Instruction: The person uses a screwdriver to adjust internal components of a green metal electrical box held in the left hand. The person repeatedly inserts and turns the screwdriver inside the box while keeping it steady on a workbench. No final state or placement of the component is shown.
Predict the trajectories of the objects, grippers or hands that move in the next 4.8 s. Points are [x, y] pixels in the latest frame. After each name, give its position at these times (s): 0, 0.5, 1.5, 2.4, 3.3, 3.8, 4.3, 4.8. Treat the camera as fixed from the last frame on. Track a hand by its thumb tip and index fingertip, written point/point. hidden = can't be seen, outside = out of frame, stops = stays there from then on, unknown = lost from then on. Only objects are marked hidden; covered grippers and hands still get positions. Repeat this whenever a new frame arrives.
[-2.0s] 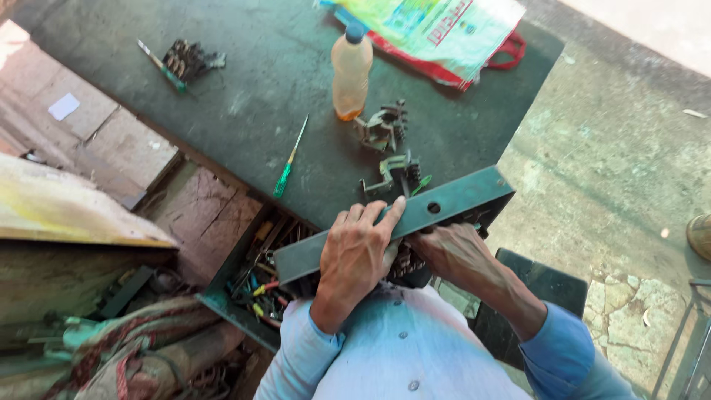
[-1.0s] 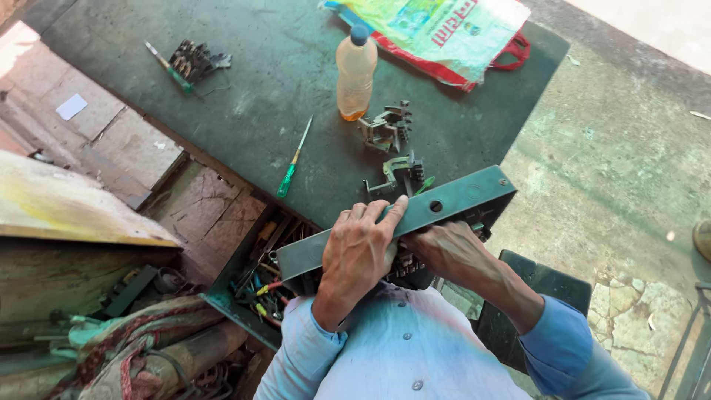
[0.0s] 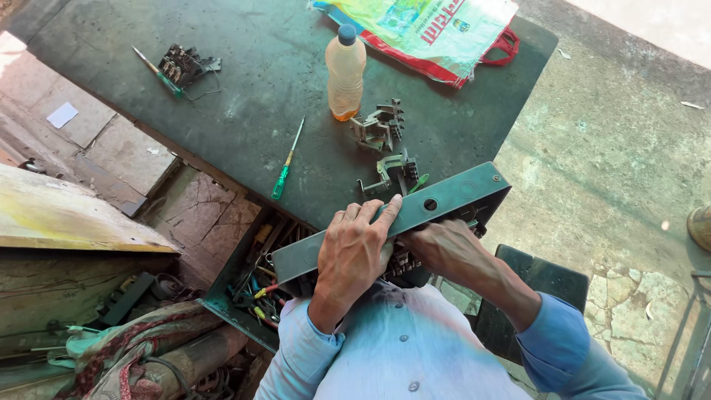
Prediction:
flat dark abrasive strip: hidden hidden hidden [442, 245] [455, 261] [454, 259] [452, 251] hidden
right hand: [414, 244]/[404, 242] [414, 243]/[404, 241] [415, 244]/[402, 239] [457, 252]/[433, 244] [468, 253]/[453, 257] [462, 259]/[457, 254] [452, 265]/[452, 255] [410, 248]/[406, 233]

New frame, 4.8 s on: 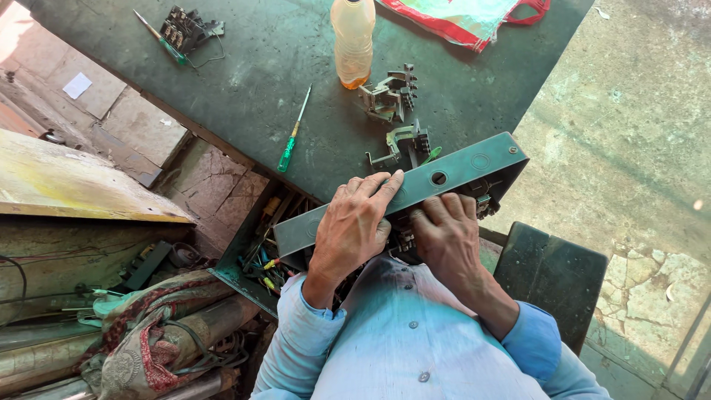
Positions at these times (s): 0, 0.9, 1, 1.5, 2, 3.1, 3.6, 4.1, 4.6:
right hand: [414, 226]/[410, 210] [399, 229]/[402, 209] [398, 226]/[402, 208] [396, 225]/[404, 200] [397, 224]/[410, 197] [396, 231]/[396, 205] [397, 230]/[403, 203] [395, 230]/[399, 202] [401, 241]/[404, 218]

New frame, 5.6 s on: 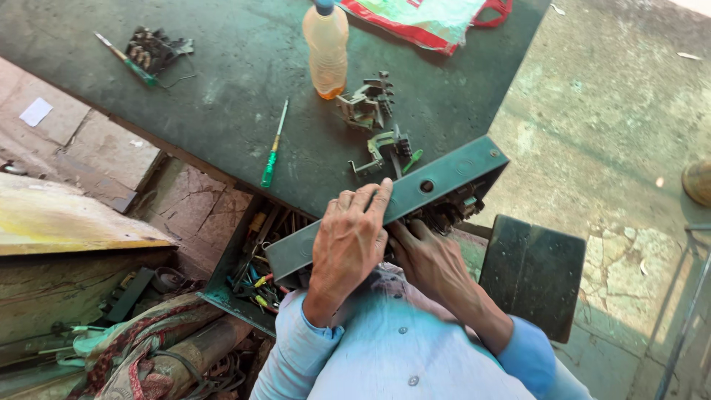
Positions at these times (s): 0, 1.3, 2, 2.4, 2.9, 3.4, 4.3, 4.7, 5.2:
green metal electrical box: [389, 214] [389, 213] [392, 219] [393, 215] [391, 219] [391, 219] [404, 222] stops
left hand: [378, 224]/[386, 178] [378, 226]/[385, 178] [381, 225]/[389, 178] [383, 217]/[391, 175] [381, 220]/[389, 176] [384, 220]/[391, 178] [389, 233]/[403, 182] [392, 236]/[409, 188] [388, 239]/[406, 190]
right hand: [399, 253]/[393, 224] [399, 254]/[391, 217] [430, 263]/[425, 239] [421, 265]/[415, 233] [418, 258]/[412, 228] [418, 259]/[413, 232] [420, 254]/[413, 227] [420, 257]/[413, 228] [420, 261]/[411, 231]

